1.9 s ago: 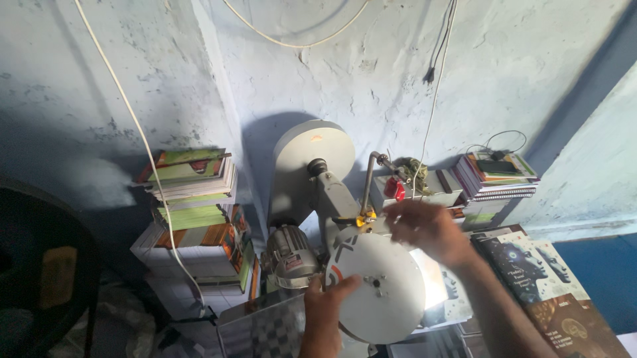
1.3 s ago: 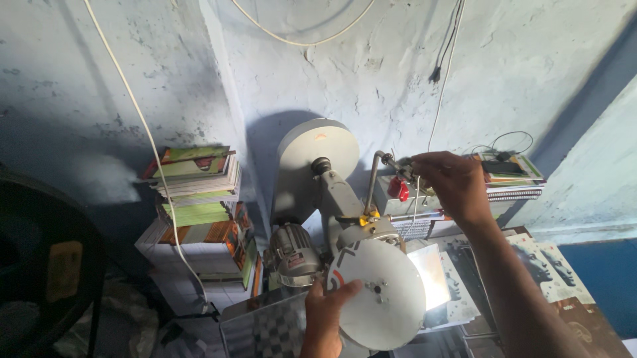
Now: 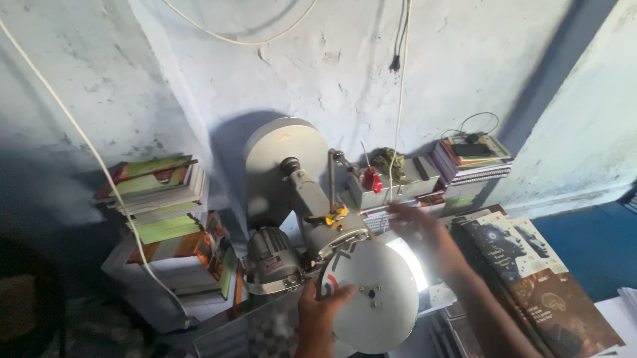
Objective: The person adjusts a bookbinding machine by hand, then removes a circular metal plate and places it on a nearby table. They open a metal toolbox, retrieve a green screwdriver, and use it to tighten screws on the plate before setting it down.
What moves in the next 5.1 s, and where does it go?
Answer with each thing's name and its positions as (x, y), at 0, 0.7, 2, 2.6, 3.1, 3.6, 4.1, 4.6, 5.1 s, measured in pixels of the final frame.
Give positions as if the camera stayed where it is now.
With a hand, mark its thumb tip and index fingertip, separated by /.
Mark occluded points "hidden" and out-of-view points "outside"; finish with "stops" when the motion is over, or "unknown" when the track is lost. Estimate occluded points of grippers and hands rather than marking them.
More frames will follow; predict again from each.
round grey metal spool plate: (369, 295) (440, 276) (465, 189) (473, 161) (497, 154) (508, 157) (511, 177) (503, 187) (499, 204)
left hand: (350, 288)/(340, 278) (410, 274)/(396, 262) (434, 197)/(424, 195) (440, 177)/(429, 179) (462, 172)/(447, 176) (470, 182)/(460, 185) (440, 215)/(438, 219) (413, 243)/(409, 247) (405, 247)/(398, 247)
right hand: (392, 227)/(389, 205) (451, 257)/(440, 250) (488, 210)/(472, 215) (487, 195)/(481, 194) (503, 187)/(495, 184) (514, 186)/(508, 185) (513, 209)/(510, 209) (506, 216)/(504, 217) (503, 231)/(504, 234)

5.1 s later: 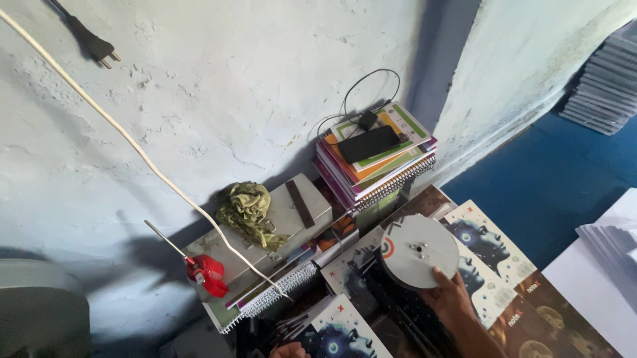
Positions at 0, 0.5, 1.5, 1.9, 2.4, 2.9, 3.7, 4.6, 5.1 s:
red oil can: (206, 274) (206, 274) (206, 274) (206, 274) (206, 275) (209, 266) (212, 293) (291, 297) (310, 283)
left hand: (307, 336)/(301, 332) (310, 334)/(305, 331) (285, 281)/(280, 277) (232, 286)/(223, 306) (226, 285)/(230, 287) (226, 277)/(229, 280) (225, 294)/(237, 299) (314, 316)/(312, 320) (328, 314)/(322, 304)
right hand: (437, 270)/(439, 262) (438, 274)/(439, 273) (393, 294)/(393, 296) (341, 259)/(340, 261) (315, 219)/(318, 226) (294, 246)/(298, 250) (286, 287)/(288, 289) (310, 309)/(304, 328) (326, 304)/(320, 312)

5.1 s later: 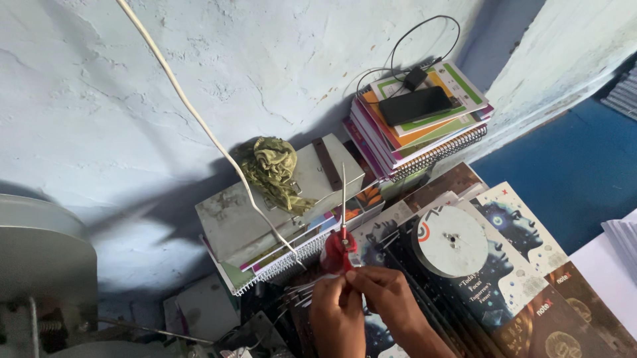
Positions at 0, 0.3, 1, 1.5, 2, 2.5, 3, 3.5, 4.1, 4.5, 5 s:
red oil can: (339, 251) (358, 238) (382, 236) (380, 211) (380, 217) (383, 215) (414, 198) (423, 194) (427, 202) (430, 192) (413, 202)
crumpled olive green rag: (272, 170) (272, 170) (270, 166) (275, 167) (285, 166) (309, 185) (384, 226) (389, 234) (394, 241) (402, 238) (400, 251)
flat dark brown metal strip: (327, 164) (327, 164) (327, 164) (327, 164) (327, 164) (327, 164) (327, 164) (327, 164) (336, 158) (389, 191) (433, 221)
left hand: (355, 286)/(349, 276) (350, 268)/(345, 266) (289, 207)/(270, 173) (296, 200)/(275, 168) (292, 198)/(293, 188) (321, 201)/(316, 192) (387, 217)/(391, 230) (376, 196)/(369, 210) (347, 181)/(333, 183) (385, 226)/(376, 214) (372, 237)/(369, 234)
right hand: (353, 276)/(345, 284) (374, 259)/(359, 262) (403, 250)/(386, 263) (391, 227)/(377, 238) (389, 232)/(373, 241) (385, 232)/(373, 229) (390, 231)/(388, 214) (401, 228)/(402, 208) (405, 233)/(408, 216) (411, 212)/(410, 210) (407, 224)/(401, 227)

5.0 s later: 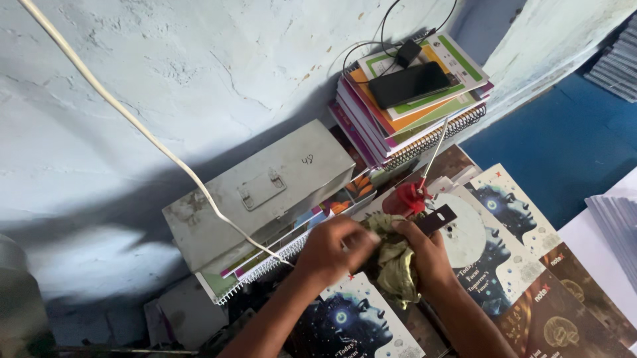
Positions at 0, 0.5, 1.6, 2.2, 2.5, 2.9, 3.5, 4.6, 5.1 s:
red oil can: (406, 199) (407, 199) (405, 201) (402, 202) (403, 203) (400, 206) (398, 209) (394, 214) (396, 215)
crumpled olive green rag: (393, 255) (388, 256) (389, 261) (389, 262) (388, 262) (386, 261) (383, 265) (379, 272) (379, 272)
flat dark brown metal strip: (430, 222) (433, 224) (432, 227) (429, 227) (429, 228) (424, 229) (420, 230) (417, 236) (418, 237)
grey metal toolbox with hinged lid: (260, 195) (261, 194) (256, 189) (245, 175) stops
left hand: (361, 239)/(357, 235) (285, 218)/(284, 221) (244, 177)/(243, 171) (211, 189)/(178, 162) (226, 205)/(230, 198) (246, 237)/(249, 219) (248, 237)/(251, 225) (245, 233)/(241, 236) (245, 235)/(246, 235)
right hand: (400, 223)/(392, 225) (400, 227)/(391, 228) (399, 233)/(394, 231) (399, 235)/(394, 234) (400, 235)/(396, 234) (396, 237)/(391, 235) (393, 239)/(390, 236) (391, 245)/(389, 242) (391, 245)/(386, 244)

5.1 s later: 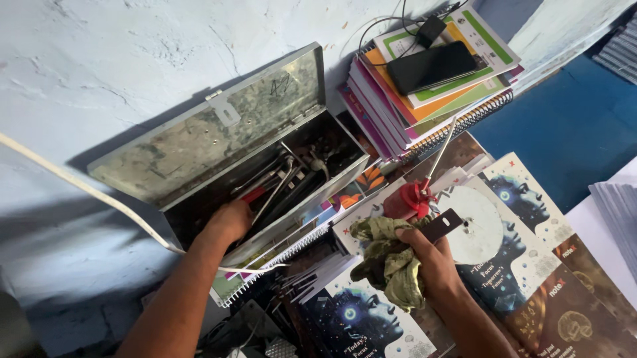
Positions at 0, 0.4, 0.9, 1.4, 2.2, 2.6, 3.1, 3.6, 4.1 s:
red oil can: (408, 201) (406, 205) (409, 204) (414, 205) (397, 189) (344, 137) (308, 109) (306, 119) (310, 134)
crumpled olive green rag: (388, 259) (388, 262) (391, 267) (396, 267) (381, 261) (325, 213) (263, 174) (259, 177) (269, 175)
flat dark brown metal strip: (437, 227) (435, 229) (438, 231) (444, 232) (430, 222) (368, 170) (300, 138) (268, 130) (223, 172)
grey metal toolbox with hinged lid: (244, 157) (244, 157) (247, 162) (254, 174) (271, 172) (254, 182) stops
green-handled screwdriver: hidden (253, 202) (192, 118) (199, 138) (222, 157) (208, 169) (222, 171) (225, 172) (237, 144)
left hand: (246, 216)/(246, 216) (237, 211)/(235, 205) (186, 144)/(174, 139) (186, 141)/(180, 159) (227, 176)/(223, 196) (223, 176)/(250, 188) (235, 183)/(257, 190) (238, 184)/(248, 177) (242, 164)/(244, 163)
right hand: (403, 232)/(396, 230) (403, 235)/(396, 233) (405, 236)/(398, 234) (409, 237)/(400, 233) (395, 232)/(392, 221) (338, 179)/(339, 166) (279, 134)/(287, 128) (267, 141)/(283, 144) (288, 173)/(315, 155)

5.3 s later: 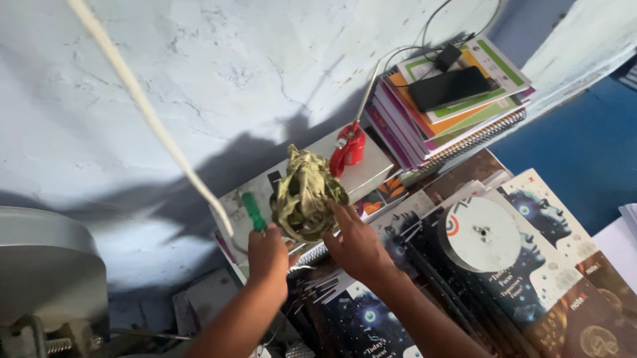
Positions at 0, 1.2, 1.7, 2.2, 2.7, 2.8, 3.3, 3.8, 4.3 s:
crumpled olive green rag: (307, 196) (317, 209) stops
green-handled screwdriver: (255, 214) (473, 259) (494, 249) (485, 257) (487, 256) (484, 255) (477, 256) (475, 251) (479, 255)
left hand: (272, 228)/(277, 229) (453, 312)/(457, 336) (448, 277)/(456, 272) (450, 230)/(446, 225) (453, 229)/(448, 226) (453, 230)/(448, 225) (471, 241)/(464, 239) (446, 229)/(457, 228) (459, 228)/(467, 231)
right hand: (326, 235)/(335, 200) (496, 220)/(476, 237) (523, 232)/(504, 244) (517, 258)/(500, 258) (518, 258)/(501, 259) (517, 259)/(500, 259) (508, 257)/(495, 261) (512, 257)/(501, 260) (508, 259)/(487, 268)

